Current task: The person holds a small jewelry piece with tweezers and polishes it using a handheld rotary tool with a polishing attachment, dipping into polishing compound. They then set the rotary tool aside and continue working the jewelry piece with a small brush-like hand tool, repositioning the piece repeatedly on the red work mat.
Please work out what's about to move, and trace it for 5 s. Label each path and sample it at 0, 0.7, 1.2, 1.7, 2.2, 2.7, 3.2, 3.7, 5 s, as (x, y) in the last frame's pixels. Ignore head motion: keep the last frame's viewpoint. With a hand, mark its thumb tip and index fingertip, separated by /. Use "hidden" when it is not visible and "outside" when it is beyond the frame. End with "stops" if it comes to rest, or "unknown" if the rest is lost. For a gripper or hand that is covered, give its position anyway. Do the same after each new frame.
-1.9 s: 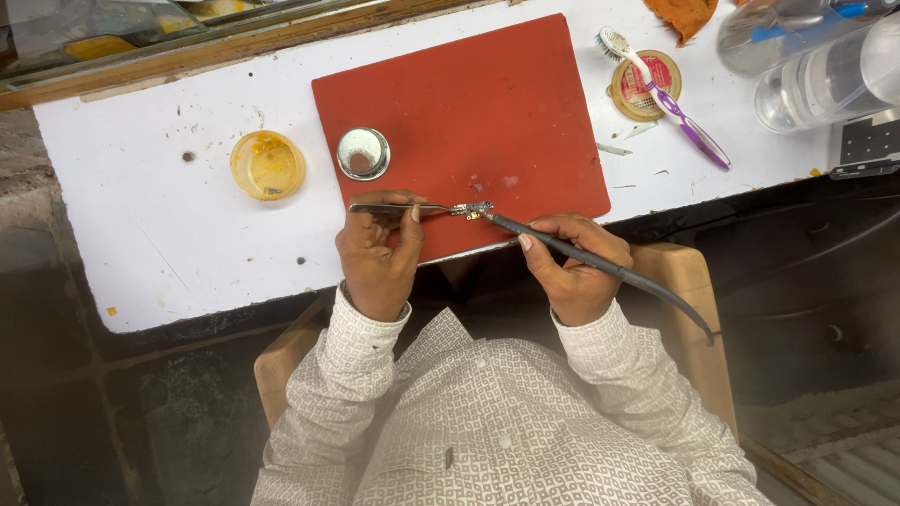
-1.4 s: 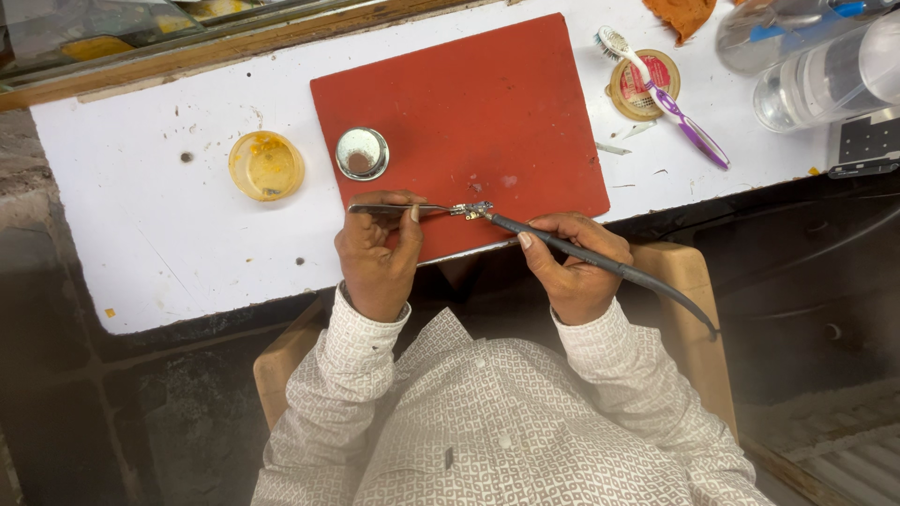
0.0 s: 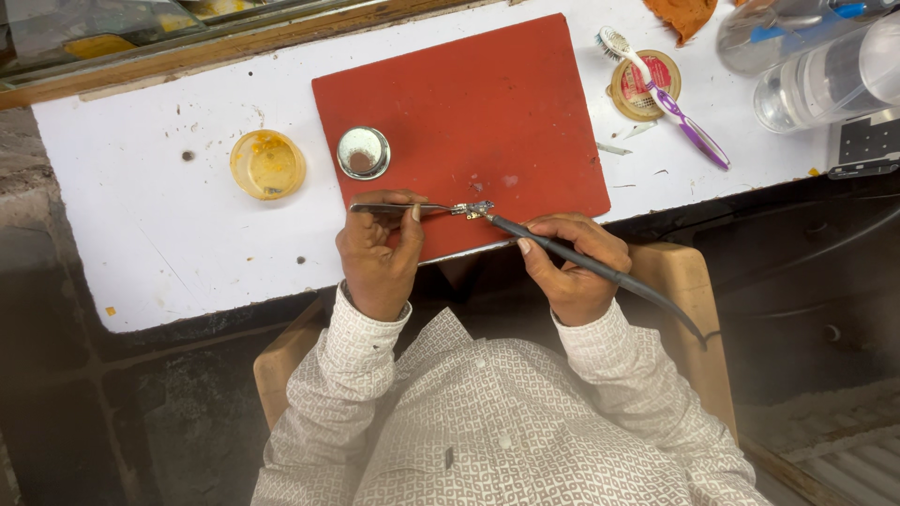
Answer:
metal tweezers: (398, 208) (387, 209) (240, 233) (193, 226) (213, 214) stops
black corded soldering iron: (567, 253) (607, 195) (575, 219) (552, 253) (626, 229) (588, 230) (592, 255) (626, 227) (634, 266)
left hand: (414, 211)/(402, 200) (400, 209)/(384, 194) (261, 221)/(240, 210) (207, 218)/(143, 199) (216, 209)/(143, 188) (207, 206)/(153, 187) (204, 198)/(159, 178) (199, 196)/(154, 174) (179, 206)/(136, 181)
right hand: (525, 237)/(536, 226) (618, 182)/(598, 181) (550, 209)/(544, 194) (538, 235)/(536, 212) (625, 216)/(608, 213) (571, 213)/(577, 189) (583, 246)/(590, 222) (628, 210)/(606, 210) (616, 254)/(614, 235)

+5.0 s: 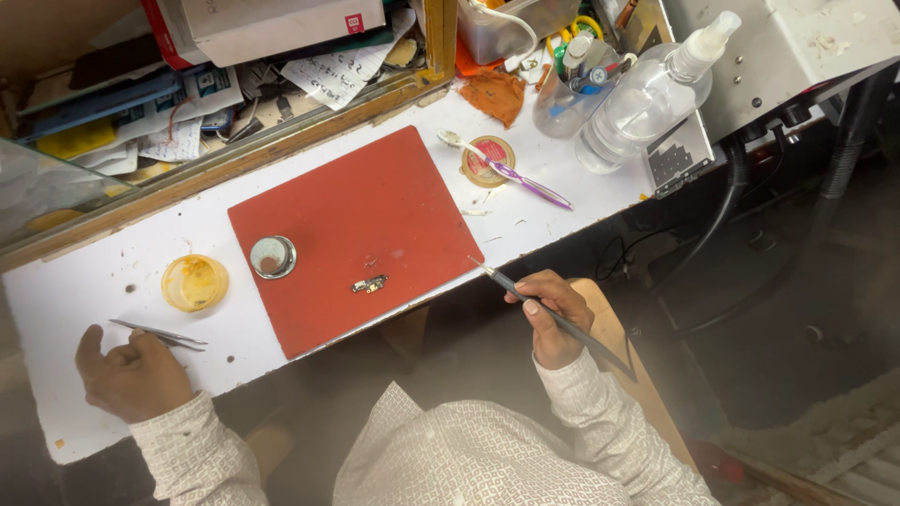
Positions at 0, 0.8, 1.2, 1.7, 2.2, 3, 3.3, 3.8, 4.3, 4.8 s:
black corded soldering iron: (544, 311) (513, 354) (549, 315) (555, 325) (554, 321) (561, 301) (547, 298) (503, 297) (489, 291) (492, 273)
left hand: (137, 340)/(97, 325) (291, 274)/(285, 250) (417, 129)/(443, 111) outside outside (286, 311)/(284, 289) (340, 337)/(330, 321) (369, 308)/(361, 295) (325, 289)/(306, 281) (318, 261)/(278, 234)
right hand: (526, 303)/(521, 288) (500, 358)/(489, 339) (532, 338)/(531, 320) (535, 339)/(532, 317) (537, 332)/(533, 308) (545, 307)/(544, 282) (529, 303)/(530, 284) (489, 299)/(492, 290) (472, 288)/(474, 279) (481, 275)/(483, 267)

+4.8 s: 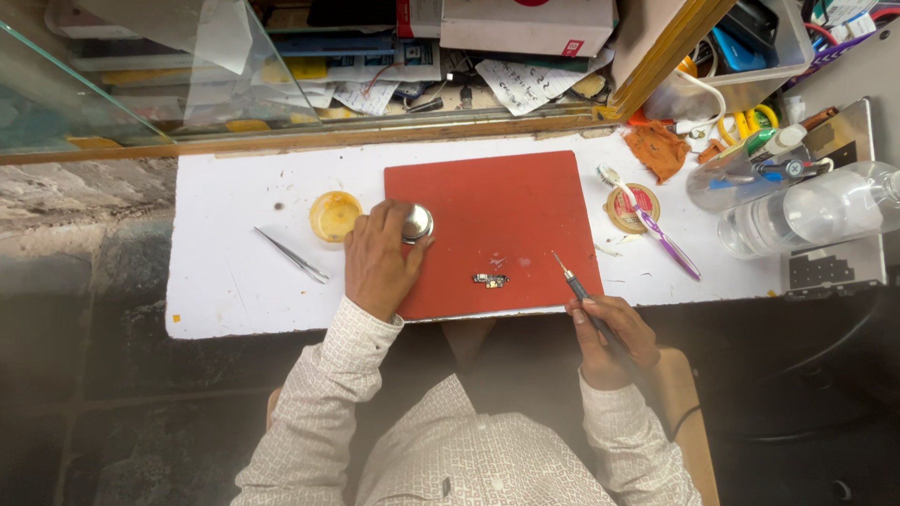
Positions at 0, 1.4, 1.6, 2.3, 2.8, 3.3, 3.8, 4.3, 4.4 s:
metal tweezers: (291, 254) (291, 254) (291, 254) (291, 254) (281, 254) (337, 244) (406, 257) (429, 274) (427, 273)
black corded soldering iron: (592, 311) (617, 340) (616, 343) (664, 339) (658, 341) (643, 338) (635, 337) stops
round shiny metal weight: (413, 222) (288, 179) stops
left hand: (430, 242)/(409, 206) (298, 181)/(273, 158) (307, 195)/(291, 183) (323, 251)/(283, 270) (284, 264)/(239, 238) (321, 269)/(323, 251) (409, 274)/(400, 251) (430, 265)/(429, 267) (433, 266)/(433, 268)
right hand: (577, 309)/(586, 302) (596, 323)/(606, 308) (597, 326)/(608, 313) (655, 331)/(666, 321) (644, 330)/(658, 320) (629, 328)/(641, 315) (620, 329)/(632, 315) stops

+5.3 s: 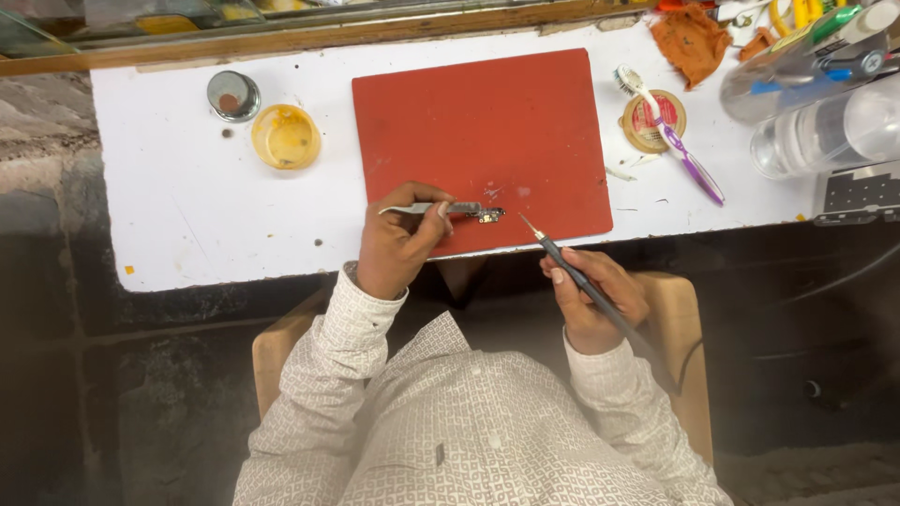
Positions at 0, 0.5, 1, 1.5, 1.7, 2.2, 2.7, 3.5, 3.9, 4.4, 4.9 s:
black corded soldering iron: (579, 281) (562, 276) (562, 267) (563, 267) (563, 267) (563, 269) (560, 269) (560, 268) (560, 254) (562, 266) (559, 268)
right hand: (558, 266)/(565, 250) (528, 254)/(537, 239) (530, 243)/(539, 233) (530, 243)/(538, 233) (530, 243)/(539, 233) (530, 243)/(538, 233) (527, 242)/(536, 231) (529, 239)/(534, 229) (530, 226)/(538, 215) (531, 240)/(534, 231) (527, 240)/(533, 231)

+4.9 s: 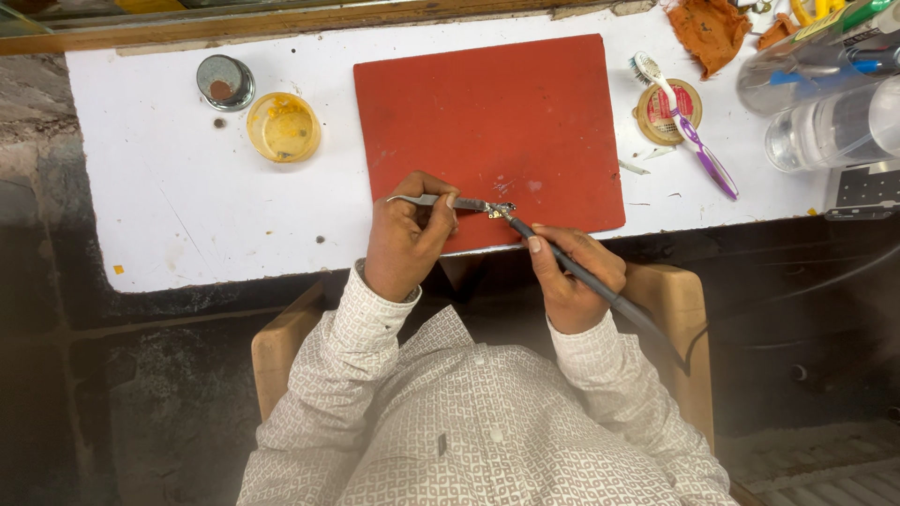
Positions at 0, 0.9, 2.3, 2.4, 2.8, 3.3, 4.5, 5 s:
metal tweezers: (436, 200) (435, 199) (435, 199) (435, 199) (435, 196) (431, 187) (442, 218) (439, 210)
black corded soldering iron: (568, 263) (566, 267) (569, 265) (569, 265) (569, 265) (563, 273) (579, 247) (587, 267)
left hand: (452, 198)/(453, 201) (452, 197)/(453, 200) (453, 197)/(452, 200) (453, 197)/(452, 198) (451, 192)/(450, 195) (442, 180)/(445, 188) (455, 215)/(456, 220) (451, 207)/(454, 207)
right hand: (535, 234)/(541, 225) (531, 234)/(537, 227) (534, 234)/(539, 227) (536, 234)/(539, 226) (536, 235)/(539, 229) (526, 240)/(531, 232) (537, 215)/(542, 207) (547, 246)/(555, 234)

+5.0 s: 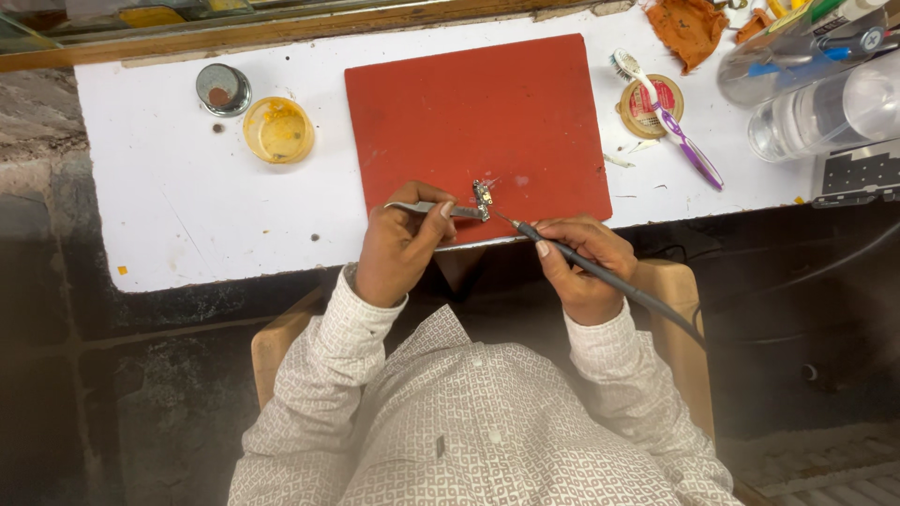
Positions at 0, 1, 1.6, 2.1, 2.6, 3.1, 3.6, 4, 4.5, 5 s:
black corded soldering iron: (579, 261) (565, 276) (569, 268) (573, 267) stops
right hand: (540, 241)/(548, 229) (523, 259)/(522, 242) (523, 252)/(519, 235) (526, 251)/(522, 236) (529, 252)/(523, 237) (533, 251)/(526, 236) stops

